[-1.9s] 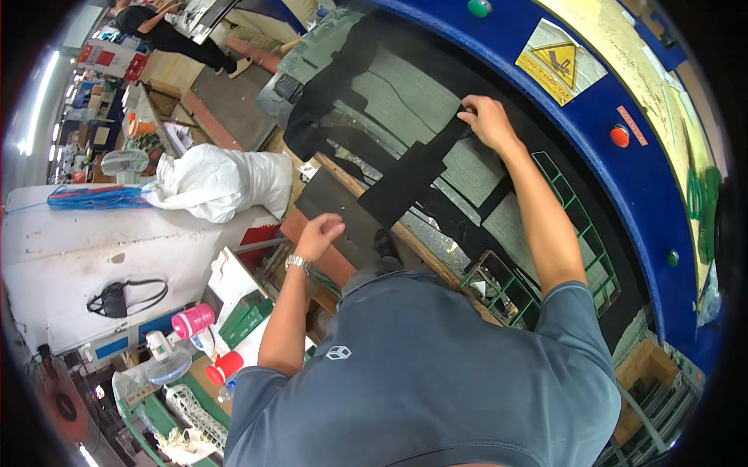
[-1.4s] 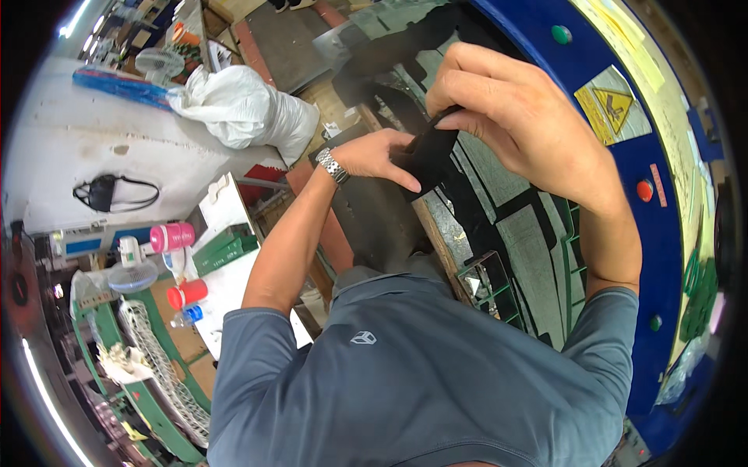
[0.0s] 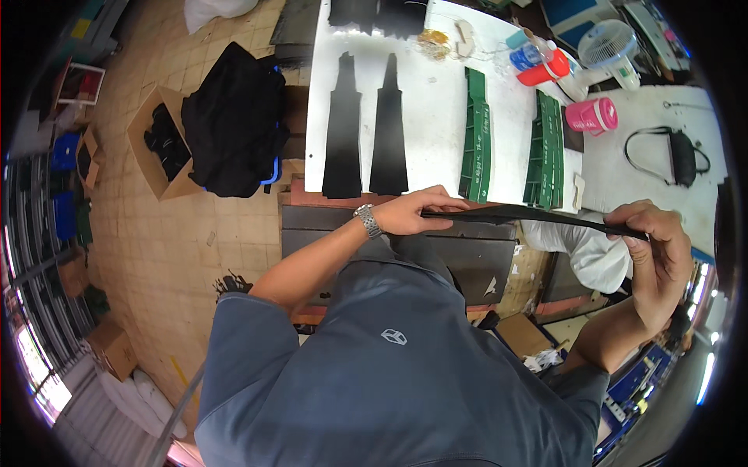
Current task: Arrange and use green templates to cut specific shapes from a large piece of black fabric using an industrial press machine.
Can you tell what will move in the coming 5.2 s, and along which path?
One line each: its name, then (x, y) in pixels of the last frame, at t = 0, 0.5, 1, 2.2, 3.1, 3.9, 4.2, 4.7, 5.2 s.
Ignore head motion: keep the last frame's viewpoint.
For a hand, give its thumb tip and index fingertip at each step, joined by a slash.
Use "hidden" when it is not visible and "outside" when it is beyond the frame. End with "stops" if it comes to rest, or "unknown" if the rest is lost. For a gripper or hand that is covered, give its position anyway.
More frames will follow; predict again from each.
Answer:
long black cut fabric piece: (526, 214) (443, 119) (382, 129) (389, 130) stops
left hand: (449, 230)/(466, 212) (416, 207)/(415, 202) (379, 198)/(378, 198) (337, 155)/(338, 156) (312, 202)/(314, 202) (304, 201)/(306, 200) (305, 207)/(306, 207) stops
right hand: (626, 232)/(630, 219) (486, 37)/(485, 33) (386, 61)/(389, 57) (432, 280)/(435, 281) (408, 321)/(412, 323) stops

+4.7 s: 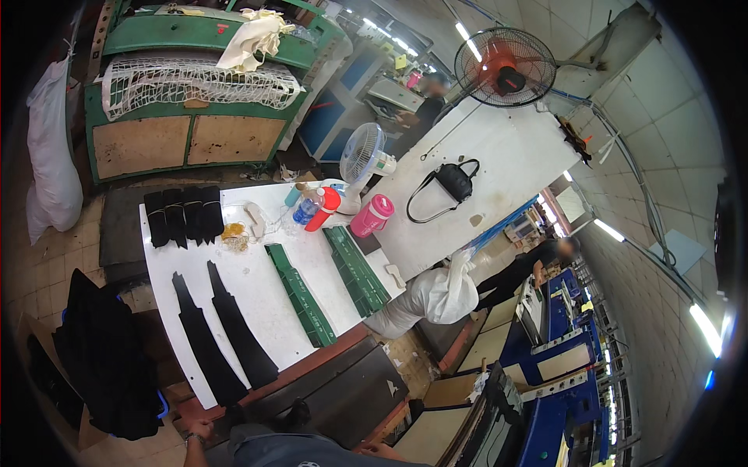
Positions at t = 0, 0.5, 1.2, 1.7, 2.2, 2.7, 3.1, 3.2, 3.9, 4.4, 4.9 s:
right hand: (360, 449)/(361, 449) (359, 449)/(360, 449) (352, 450)/(355, 451) (350, 453)/(351, 453) (349, 454)/(351, 454) (349, 453)/(352, 453) (348, 454)/(350, 454) (348, 454)/(350, 454) (344, 454)/(347, 453) (338, 449)/(340, 446) (339, 454)/(341, 450)

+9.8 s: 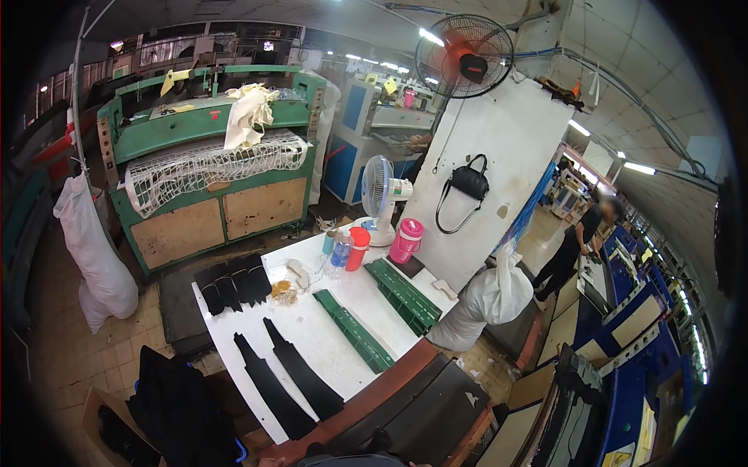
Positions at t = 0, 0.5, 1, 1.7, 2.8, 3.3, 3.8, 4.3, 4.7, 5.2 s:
left hand: (289, 453)/(286, 463) (286, 451)/(286, 458) (294, 457)/(290, 465) (301, 462)/outside (299, 458)/(295, 465) (318, 446)/(314, 458) (334, 448)/(334, 449) (344, 407)/(342, 410) (341, 393)/(343, 393) (353, 413)/(347, 415)
right hand: outside outside (420, 464)/(418, 463) outside outside outside (457, 458)/(457, 463) (429, 456)/(431, 457) outside outside

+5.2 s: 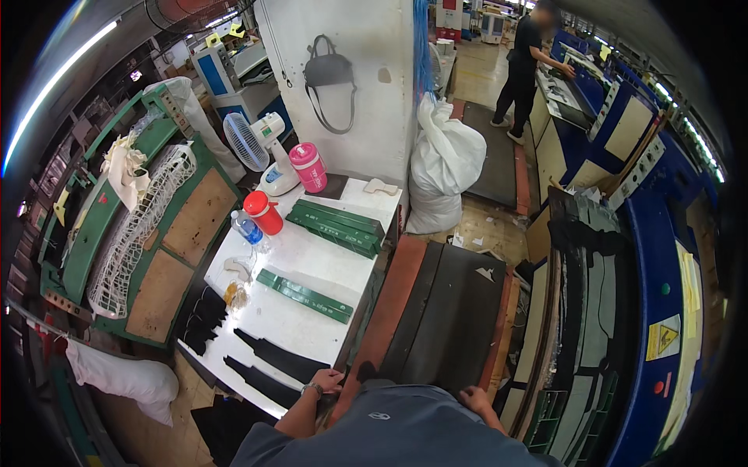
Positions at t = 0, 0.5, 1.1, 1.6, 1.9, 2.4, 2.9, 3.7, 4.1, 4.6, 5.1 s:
green ladder-shaped cutting template: (543, 425) (543, 425) (543, 425) (543, 425) (543, 425) (543, 425) (543, 425) (543, 425) (519, 452) (528, 452) (573, 394)
green ladder-shaped cutting template: (593, 426) (593, 426) (593, 426) (593, 426) (593, 426) (593, 426) (593, 426) (593, 426) (587, 445) (590, 446) (601, 431)
left hand: (345, 375)/(343, 377) (311, 175)/(303, 161) (344, 298)/(351, 297) (406, 321)/(408, 322) (371, 291)/(375, 290) (308, 225)/(305, 225) (192, 91)/(196, 121) (669, 321)/(671, 307) (512, 459)/(539, 458) (520, 455)/(546, 459) (552, 398)/(589, 371)
right hand: (459, 394)/(463, 394) (501, 371)/(504, 359) (474, 392)/(480, 386) (543, 395)/(551, 395) (559, 379)/(561, 382) (551, 389)/(565, 386) (544, 439)/(552, 438) (576, 458)/(586, 459) (574, 457)/(583, 460) (566, 459)/(572, 459) (577, 452)/(575, 457)

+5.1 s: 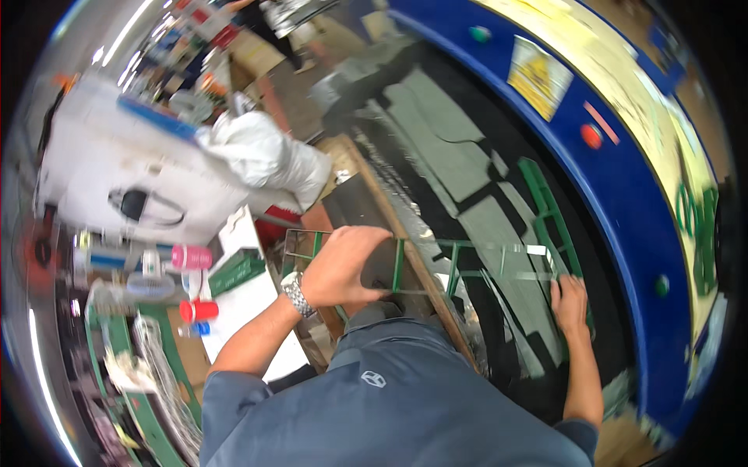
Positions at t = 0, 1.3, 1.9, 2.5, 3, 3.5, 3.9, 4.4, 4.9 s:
green ladder-shaped cutting template: (415, 264) (210, 296) (243, 302) (247, 301) (236, 296) stops
green ladder-shaped cutting template: (556, 243) (202, 288) (236, 295) (241, 295) (232, 289) stops
green cutting template with white writing: (258, 337) (258, 337) (258, 337) (258, 337) (258, 337) (258, 337) (258, 337) (261, 333) (275, 303)
left hand: (378, 292)/(391, 235) (205, 293)/(214, 293) (233, 306)/(252, 307) (241, 304)/(258, 307) (249, 291)/(251, 293) (260, 301)/(266, 306) (283, 353)/(290, 351) (307, 394)/(314, 391) (289, 364)/(296, 361)
right hand: (555, 280)/(560, 286) (209, 291)/(214, 290) (238, 300)/(238, 299) (246, 300)/(246, 299) (237, 277)/(232, 276) (239, 297)/(238, 297) (253, 333)/(259, 327) (263, 337)/(267, 337) (287, 308)/(293, 303)

